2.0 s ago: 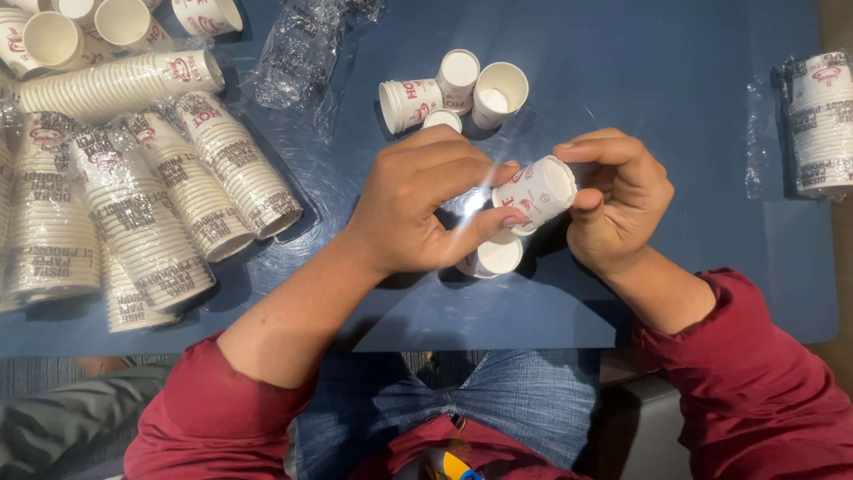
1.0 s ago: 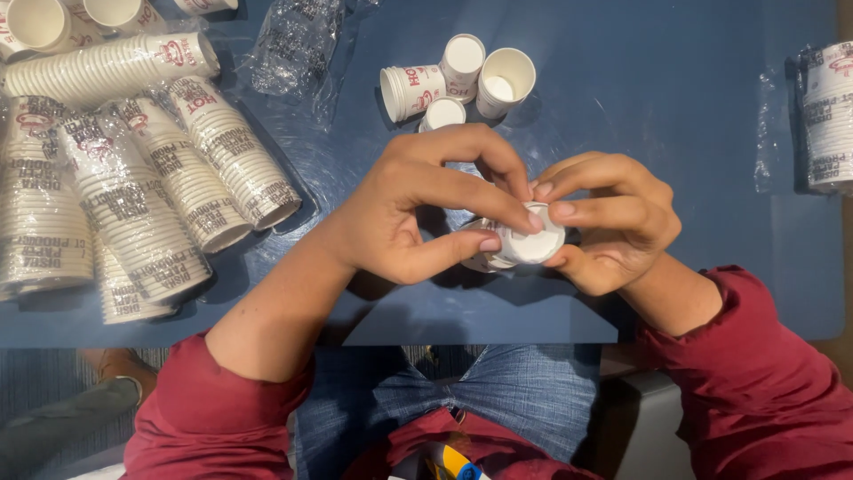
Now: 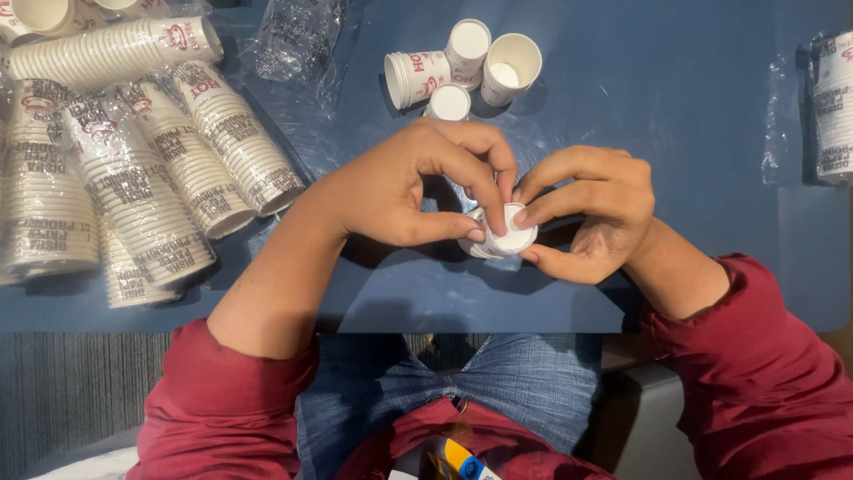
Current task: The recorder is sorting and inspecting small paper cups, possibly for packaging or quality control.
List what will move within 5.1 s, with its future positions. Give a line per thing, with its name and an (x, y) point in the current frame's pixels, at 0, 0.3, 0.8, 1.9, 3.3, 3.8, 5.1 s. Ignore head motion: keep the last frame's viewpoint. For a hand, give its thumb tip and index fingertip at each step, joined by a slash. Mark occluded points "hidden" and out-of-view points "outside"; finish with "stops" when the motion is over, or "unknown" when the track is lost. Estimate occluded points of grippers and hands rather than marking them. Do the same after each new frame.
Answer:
white printed paper cup: (448, 105) (448, 105) hidden (466, 115) (531, 239) (518, 245) (502, 240)
left hand: (476, 243)/(493, 234) (472, 240)/(492, 232) (452, 205)/(480, 184) (450, 125)/(438, 96) (502, 251)/(524, 230) (479, 251)/(504, 235) (429, 130)/(416, 50)
right hand: (519, 245)/(525, 214) (520, 245)/(522, 223) (560, 259)/(539, 187) (506, 169)/(493, 109) (530, 264)/(543, 230) (508, 267)/(541, 232) (509, 191)/(477, 130)

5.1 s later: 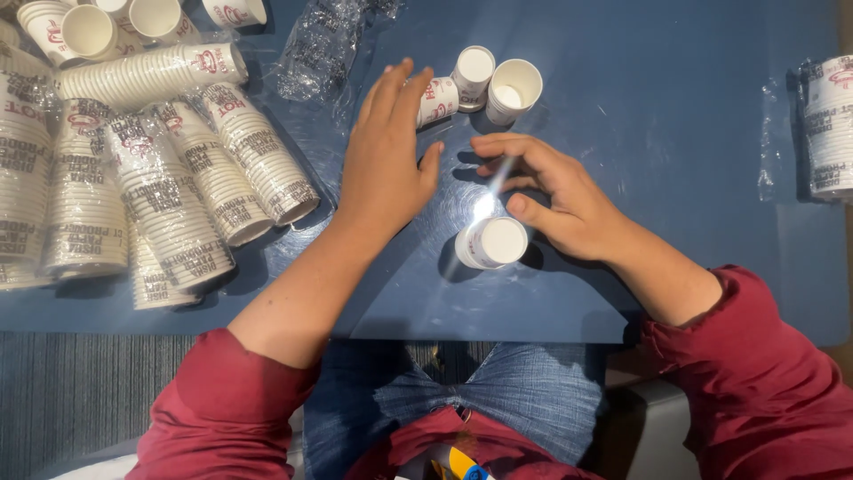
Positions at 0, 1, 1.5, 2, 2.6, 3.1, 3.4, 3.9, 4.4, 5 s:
white printed paper cup: hidden (521, 103) (566, 132) (522, 194) (526, 236) (525, 252) (513, 248) (506, 247) (508, 230) (501, 231)
white printed paper cup: (435, 101) (453, 124) (433, 121) stops
left hand: (436, 145)/(425, 71) (464, 156)/(435, 102) (455, 127)/(413, 72) (515, 243)/(512, 186) (504, 251)/(514, 216) (495, 259)/(520, 236) (487, 263)/(504, 235) (485, 262)/(482, 238) (498, 268)/(507, 216) (465, 197)/(412, 52)
right hand: (510, 202)/(481, 146) (543, 199)/(514, 130) (573, 214)/(589, 147) (535, 280)/(532, 220) (571, 268)/(548, 220) (530, 269)/(546, 229) (519, 263)/(533, 227) (518, 264)/(526, 233) (513, 262)/(530, 179) (692, 272)/(649, 88)

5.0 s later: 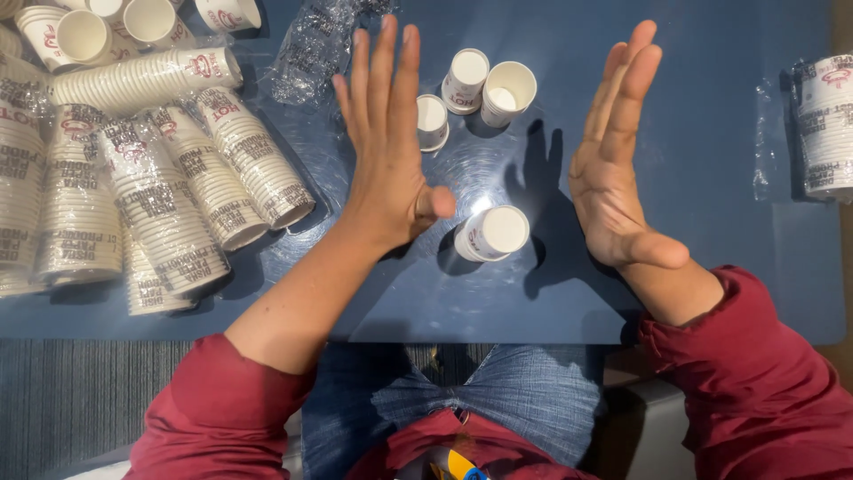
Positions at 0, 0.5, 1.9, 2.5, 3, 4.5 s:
white printed paper cup: hidden hidden (491, 129) (564, 138) hidden (442, 163)
white printed paper cup: (431, 121) (431, 121) (450, 145) (432, 119) stops
left hand: (462, 199)/(408, 56) (461, 151)/(380, 48) (476, 172)/(464, 81) (448, 132)/(417, 65) (506, 218)/(522, 163) (408, 187)/(406, 178)
right hand: (688, 271)/(643, 89) (632, 216)/(650, 76) (551, 199)/(481, 148) (595, 178)/(583, 149) (536, 159)/(581, 136) (529, 249)/(498, 207)

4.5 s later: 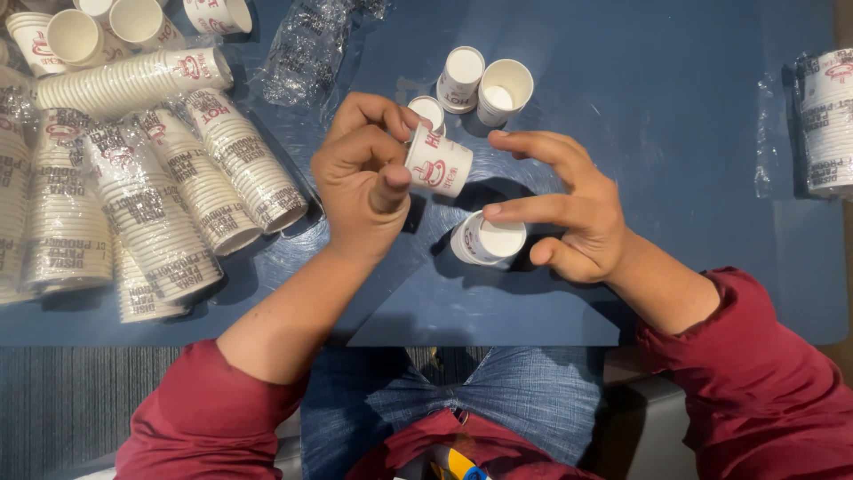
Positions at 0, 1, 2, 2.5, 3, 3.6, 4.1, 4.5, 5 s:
white printed paper cup: (439, 163) (479, 177) (508, 226) (520, 213) (517, 217) (504, 226) (494, 225) (492, 232) (492, 232)
left hand: (405, 189)/(403, 178) (481, 220)/(450, 158) (514, 286)/(495, 212) (508, 256)/(504, 199) (507, 243)/(507, 209) (485, 241)/(485, 222) (484, 237)/(469, 228) (458, 218)/(469, 193) (427, 156)/(424, 88)
right hand: (528, 250)/(496, 207) (530, 256)/(563, 167) (526, 267)/(548, 213) (528, 242)/(550, 187) (524, 234)/(540, 200) (517, 239)/(526, 215) (513, 249)/(514, 215) (542, 238)/(533, 187) (527, 167)/(485, 117)

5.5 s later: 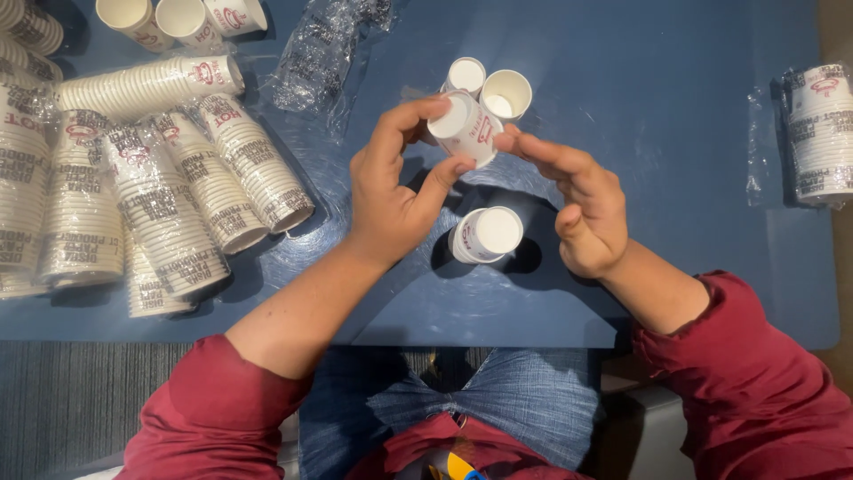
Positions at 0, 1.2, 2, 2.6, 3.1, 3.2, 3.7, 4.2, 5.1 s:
white printed paper cup: (465, 129) (531, 192) (544, 185) (524, 220) (516, 233) (515, 232) (508, 233) (503, 239) (497, 243)
left hand: (470, 158)/(439, 105) (517, 298)/(492, 147) (487, 292)/(516, 186) (507, 247)/(501, 209) (502, 260)/(504, 220) (501, 258)/(503, 221) (497, 252)/(494, 222) (487, 250)/(487, 232) (455, 149)/(447, 116)
right hand: (568, 217)/(526, 140) (543, 239)/(550, 163) (566, 207)/(542, 163) (550, 232)/(566, 194) (520, 256)/(534, 214) (518, 255)/(530, 215) (516, 247)/(520, 211) (526, 262)/(511, 222) (503, 178)/(500, 140)

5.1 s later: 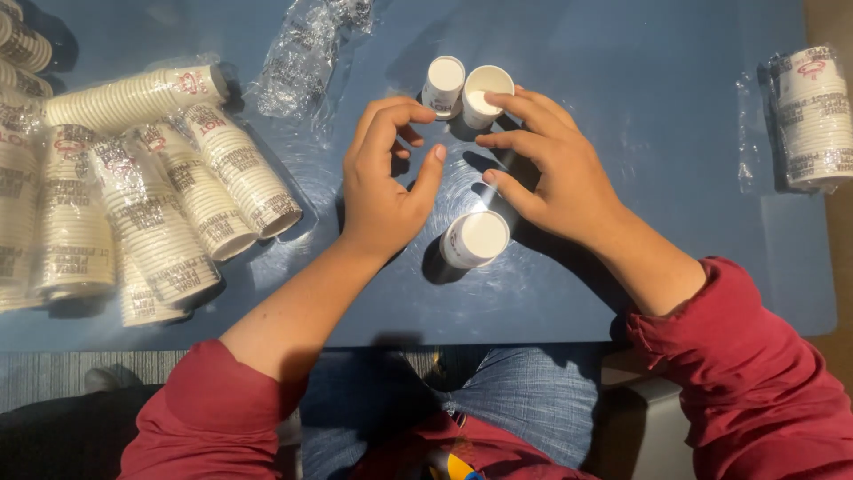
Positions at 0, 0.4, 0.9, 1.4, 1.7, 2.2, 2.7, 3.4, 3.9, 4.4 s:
white printed paper cup: hidden (457, 158) (448, 179) (422, 160) (412, 145) (416, 134) (452, 151) (488, 197) (517, 201) (501, 195)
short stack of paper cups: (486, 95) (474, 138) (471, 154) (492, 134) (505, 110) (488, 101) stops
left hand: (440, 152)/(429, 119) (469, 172)/(445, 107) (477, 188)/(464, 138) (448, 154)/(441, 129) (439, 138)/(398, 105) (386, 115)/(408, 121) (415, 151)/(442, 158) (465, 216)/(462, 179) (482, 240)/(476, 183) (479, 224)/(458, 201)
right hand: (489, 178)/(483, 140) (503, 164)/(502, 156) (493, 168)/(507, 154) (521, 133)/(530, 128) (533, 122)/(550, 108) (533, 155)/(549, 113) (524, 311)/(473, 220) (523, 249)/(522, 208) (521, 243)/(560, 188) (526, 222)/(546, 186)

